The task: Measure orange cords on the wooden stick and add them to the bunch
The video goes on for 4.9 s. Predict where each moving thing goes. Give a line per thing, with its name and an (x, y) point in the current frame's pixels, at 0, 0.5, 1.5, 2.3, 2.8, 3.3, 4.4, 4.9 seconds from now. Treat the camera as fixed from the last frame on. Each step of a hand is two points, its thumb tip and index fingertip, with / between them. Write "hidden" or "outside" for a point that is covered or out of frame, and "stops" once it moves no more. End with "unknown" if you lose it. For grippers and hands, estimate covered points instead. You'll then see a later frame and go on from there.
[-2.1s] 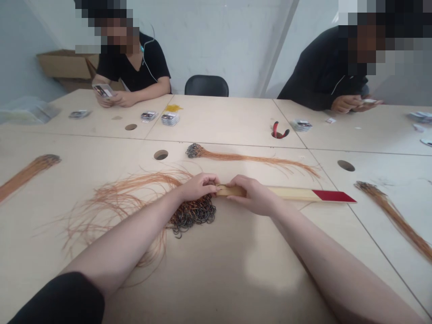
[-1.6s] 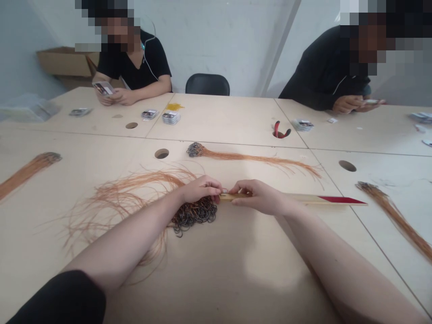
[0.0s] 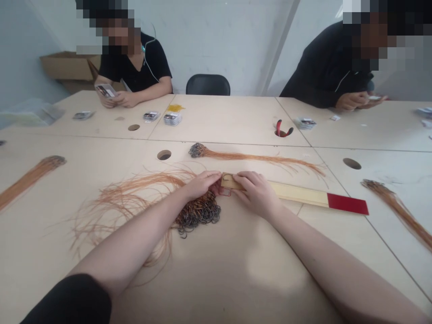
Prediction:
orange cord with metal hook: (225, 179) hidden hidden hidden (225, 180) (226, 174) (226, 165) hidden
left hand: (223, 174)/(224, 185) (225, 175)/(224, 184) (202, 169)/(204, 168) (193, 181)/(189, 186) (221, 187)/(226, 181) (219, 181)/(221, 175) (215, 170)/(216, 155) (213, 167)/(213, 149)
right hand: (234, 190)/(233, 180) (233, 191)/(231, 180) (231, 196)/(227, 189) (232, 195)/(228, 194) (234, 192)/(227, 189) (237, 190)/(228, 181) (246, 179)/(240, 172) (234, 189)/(227, 184)

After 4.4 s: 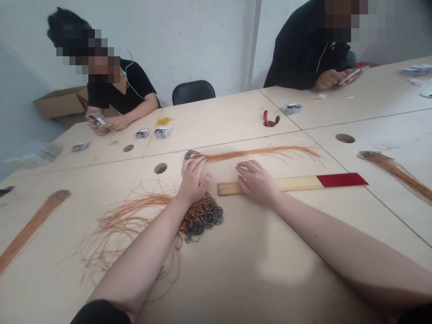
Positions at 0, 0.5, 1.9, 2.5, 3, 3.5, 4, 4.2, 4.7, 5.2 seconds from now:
orange cord with metal hook: hidden hidden hidden hidden hidden hidden (216, 192) (218, 195) (225, 198) (231, 198)
left hand: (210, 174)/(208, 160) (207, 172)/(203, 154) (201, 164)/(194, 159) (201, 166)/(195, 157) (202, 190)/(211, 190) (206, 191)/(212, 192) (212, 187)/(219, 180) (214, 188)/(221, 182) (220, 191)/(225, 178) (226, 191)/(229, 180)
right hand: (241, 177)/(234, 171) (231, 189)/(223, 185) (265, 160)/(265, 162) (261, 158)/(259, 157) (234, 189)/(228, 187) (235, 189)/(230, 190) (236, 188)/(229, 190) (236, 188)/(229, 190) (236, 188)/(229, 190) (232, 194)/(226, 192)

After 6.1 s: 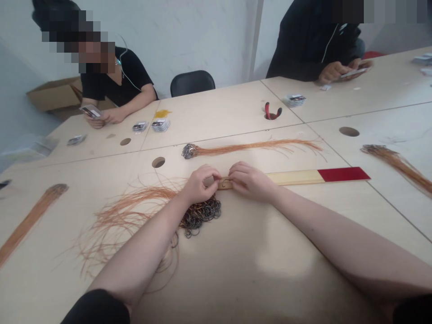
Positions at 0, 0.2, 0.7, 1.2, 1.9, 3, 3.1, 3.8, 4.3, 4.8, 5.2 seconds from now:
left hand: (219, 182)/(221, 181) (222, 184)/(221, 185) (220, 178)/(219, 182) (220, 177)/(218, 182) (216, 181)/(213, 185) (223, 185)/(225, 178) (223, 185)/(225, 178) (222, 182)/(225, 178) (221, 182)/(224, 178) (219, 178)/(221, 171) (215, 179)/(221, 167)
right hand: (233, 182)/(229, 185) (234, 181)/(232, 184) (232, 185)/(232, 187) (236, 181)/(238, 182) (257, 150)/(259, 154) (264, 162)/(265, 152) (265, 163)/(265, 152) (232, 190)/(224, 179) (231, 189)/(224, 183) (232, 187)/(226, 180) (233, 188)/(225, 178)

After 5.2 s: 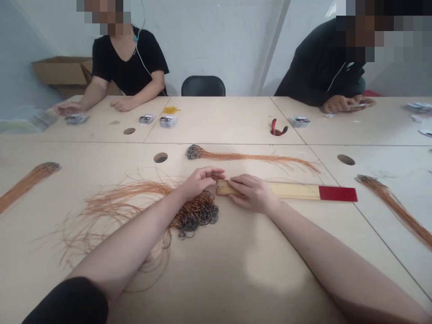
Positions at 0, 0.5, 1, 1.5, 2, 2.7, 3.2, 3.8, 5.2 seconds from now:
left hand: (217, 183)/(225, 172) (222, 191)/(230, 184) (223, 189)/(229, 186) (223, 190)/(227, 188) (222, 190)/(227, 187) (222, 190)/(227, 186) (222, 189)/(226, 187) (221, 190)/(227, 186) (223, 192)/(231, 176)
right hand: (233, 195)/(227, 184) (233, 194)/(227, 182) (233, 194)/(227, 182) (233, 195)/(227, 183) (233, 194)/(227, 184) (233, 194)/(227, 186) (232, 194)/(225, 181) (232, 194)/(226, 182) (234, 182)/(232, 182)

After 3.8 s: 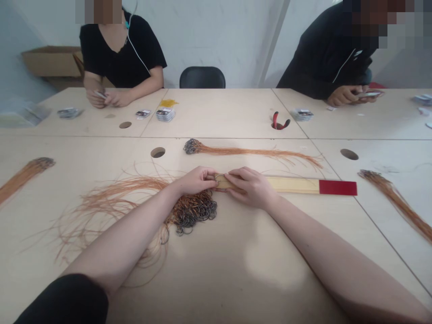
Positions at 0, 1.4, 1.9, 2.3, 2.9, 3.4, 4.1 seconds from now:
wooden stick with red tip: (286, 184) (287, 184) (289, 183) (287, 180) (289, 179) (288, 179) (279, 177)
left hand: (220, 185)/(226, 181) (222, 187)/(230, 171) (223, 185)/(231, 176) (220, 182)/(226, 181) (218, 178)/(226, 174) (218, 181)/(224, 181) (219, 178)/(215, 181)
right hand: (231, 190)/(225, 177) (233, 178)/(231, 178) (234, 177)/(233, 175) (233, 179)/(234, 179) (234, 179)/(234, 179) (234, 178)/(231, 173) (233, 184)/(226, 169)

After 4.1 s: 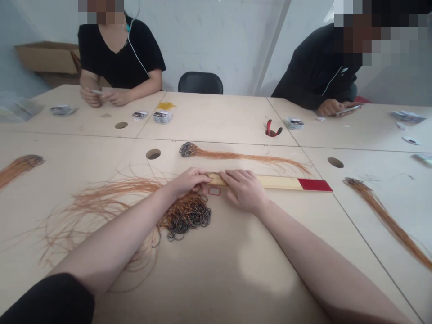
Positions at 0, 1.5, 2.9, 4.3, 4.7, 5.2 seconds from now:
wooden stick with red tip: (270, 183) (274, 188) stops

